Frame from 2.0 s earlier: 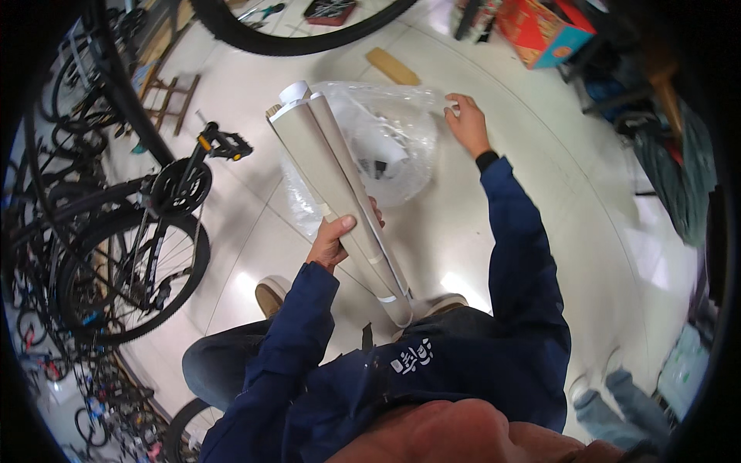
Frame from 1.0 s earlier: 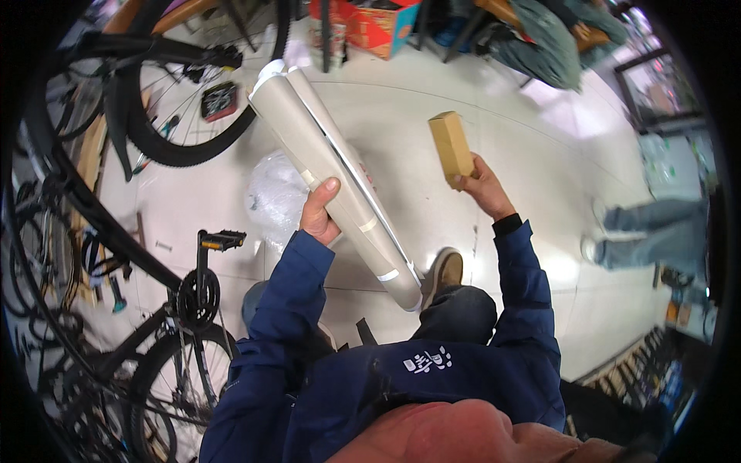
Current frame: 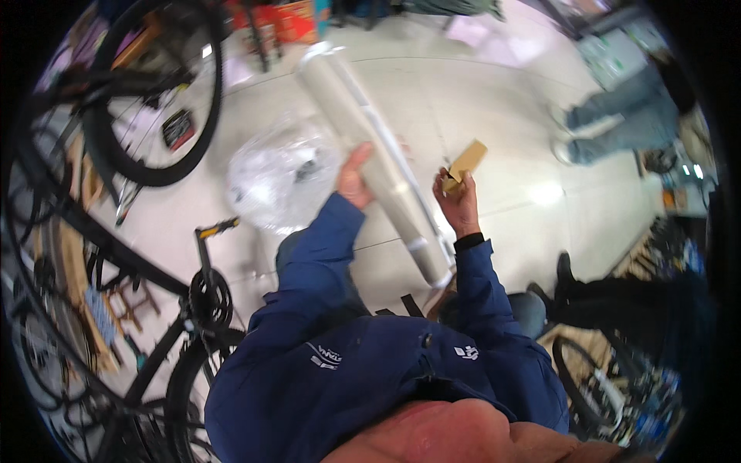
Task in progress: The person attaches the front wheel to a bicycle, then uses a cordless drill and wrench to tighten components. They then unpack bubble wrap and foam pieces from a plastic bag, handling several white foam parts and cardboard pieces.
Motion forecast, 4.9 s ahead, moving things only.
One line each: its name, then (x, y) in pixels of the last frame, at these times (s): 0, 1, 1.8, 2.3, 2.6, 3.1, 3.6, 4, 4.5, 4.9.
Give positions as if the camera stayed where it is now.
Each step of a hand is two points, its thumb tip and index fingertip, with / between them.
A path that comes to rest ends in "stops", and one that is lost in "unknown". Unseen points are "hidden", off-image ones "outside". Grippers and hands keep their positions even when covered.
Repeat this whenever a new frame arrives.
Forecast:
bundle of long beige and white cardboard sleeves: (376, 168) (415, 188) (414, 194) (406, 179) (399, 176) (396, 176) (397, 178) (401, 186) (401, 185) (401, 179)
small brown cardboard box: (464, 166) (483, 183) (488, 178) (471, 177) (462, 173) (456, 179) (456, 182) (464, 178) (460, 172) (495, 172)
left hand: (364, 144)/(396, 140) (412, 170)/(438, 164) (411, 175)/(433, 173) (407, 177)/(424, 167) (401, 169)/(412, 166) (398, 169)/(409, 166) (404, 172)/(409, 169) (403, 166)/(413, 171) stops
right hand: (468, 170)/(448, 163) (475, 190)/(471, 179) (465, 188)/(486, 167) (444, 189)/(456, 175) (465, 190)/(477, 163) (479, 190)/(474, 171) (480, 197)/(474, 174) (495, 174)/(494, 164) (484, 180)/(478, 164) (491, 168)/(494, 164)

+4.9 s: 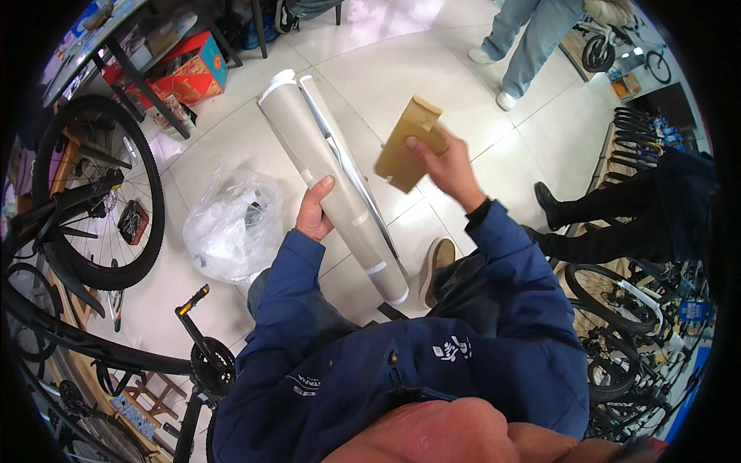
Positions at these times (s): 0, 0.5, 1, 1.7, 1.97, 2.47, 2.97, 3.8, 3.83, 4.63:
bundle of long beige and white cardboard sleeves: (335, 188) (345, 192) (345, 190) (345, 186) (338, 186) (361, 186) (352, 192) (353, 195) (353, 195) (339, 182)
small brown cardboard box: (410, 144) (394, 208) (388, 215) (380, 217) (377, 218) (387, 222) (383, 197) (390, 208) (390, 208) hidden
left hand: (327, 177)/(346, 172) (331, 182)/(350, 176) (347, 195)/(365, 187) (352, 193)/(360, 180) (343, 188)/(355, 173) (366, 204)/(371, 188) (350, 187)/(359, 180) (351, 186)/(359, 177) (351, 186)/(359, 177) (337, 182)/(340, 168)
right hand: (412, 140)/(416, 133) (387, 199)/(393, 174) (369, 195)/(381, 175) (369, 197)/(373, 192) (372, 205)/(364, 185) (390, 229)/(389, 204) (386, 210)/(394, 197) (386, 207)/(393, 194) (385, 210)/(391, 196) (364, 220)/(373, 184)

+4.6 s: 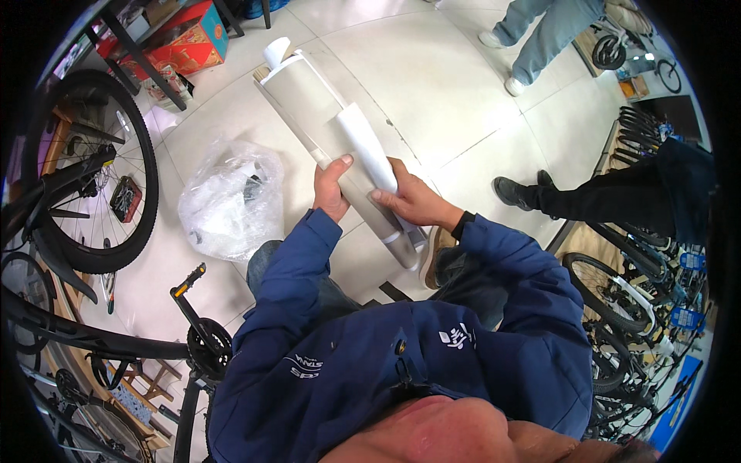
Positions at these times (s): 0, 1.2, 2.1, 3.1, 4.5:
bundle of long beige and white cardboard sleeves: (347, 156) (356, 150) (349, 155) (331, 171) (296, 138)
left hand: (347, 157)/(348, 142) (372, 163)/(359, 142) (355, 155)/(354, 142) (328, 138)/(322, 136) (342, 220)/(336, 211)
right hand: (373, 197)/(383, 160) (388, 170)/(378, 140) (363, 198)/(375, 143) (349, 214)/(357, 184) (365, 182)/(364, 160)

